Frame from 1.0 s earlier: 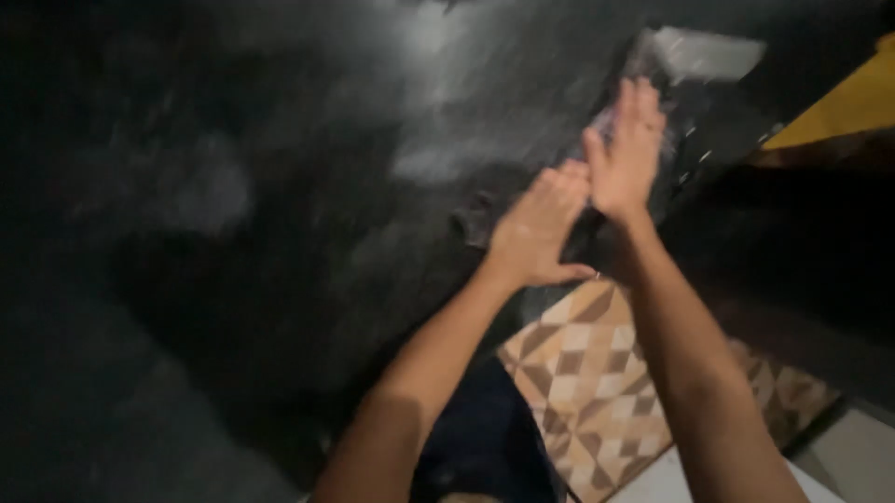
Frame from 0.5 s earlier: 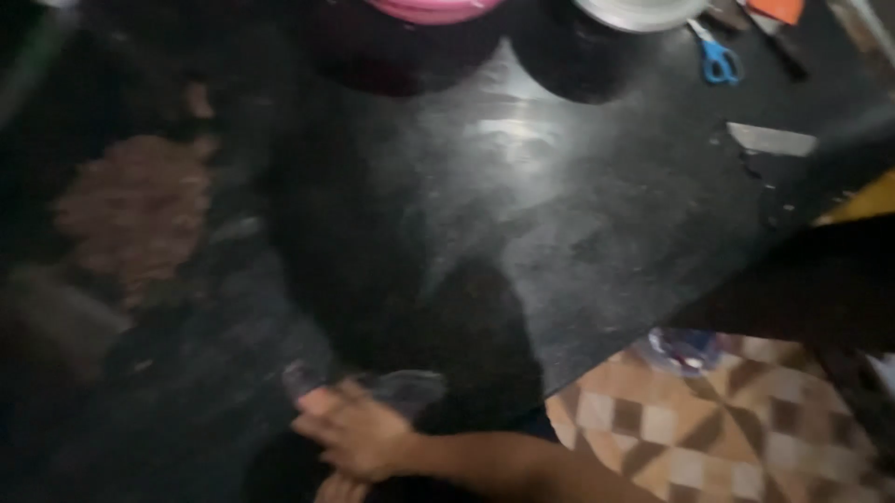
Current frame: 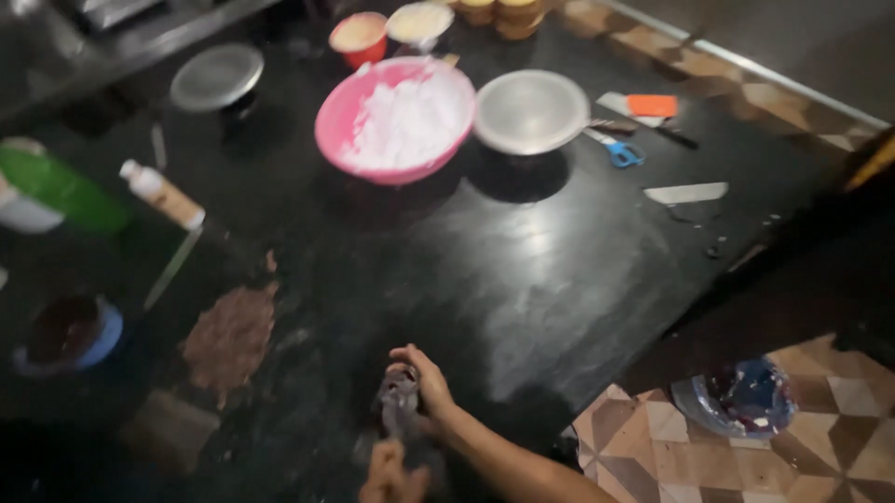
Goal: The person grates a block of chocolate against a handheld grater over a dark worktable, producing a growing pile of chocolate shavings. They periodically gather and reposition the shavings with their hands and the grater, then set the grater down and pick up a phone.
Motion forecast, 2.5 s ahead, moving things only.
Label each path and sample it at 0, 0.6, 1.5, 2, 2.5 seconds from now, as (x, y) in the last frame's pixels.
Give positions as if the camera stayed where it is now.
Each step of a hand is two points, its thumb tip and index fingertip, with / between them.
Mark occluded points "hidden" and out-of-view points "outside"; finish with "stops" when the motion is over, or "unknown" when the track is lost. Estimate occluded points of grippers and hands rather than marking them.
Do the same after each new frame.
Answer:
dark grey wiping cloth: (399, 401) (560, 319) (608, 355) hidden hidden
left hand: (432, 447)/(412, 452) (542, 289)/(578, 286) (591, 312)/(609, 328) unknown
right hand: (399, 357)/(382, 363) (550, 288)/(544, 301) unknown

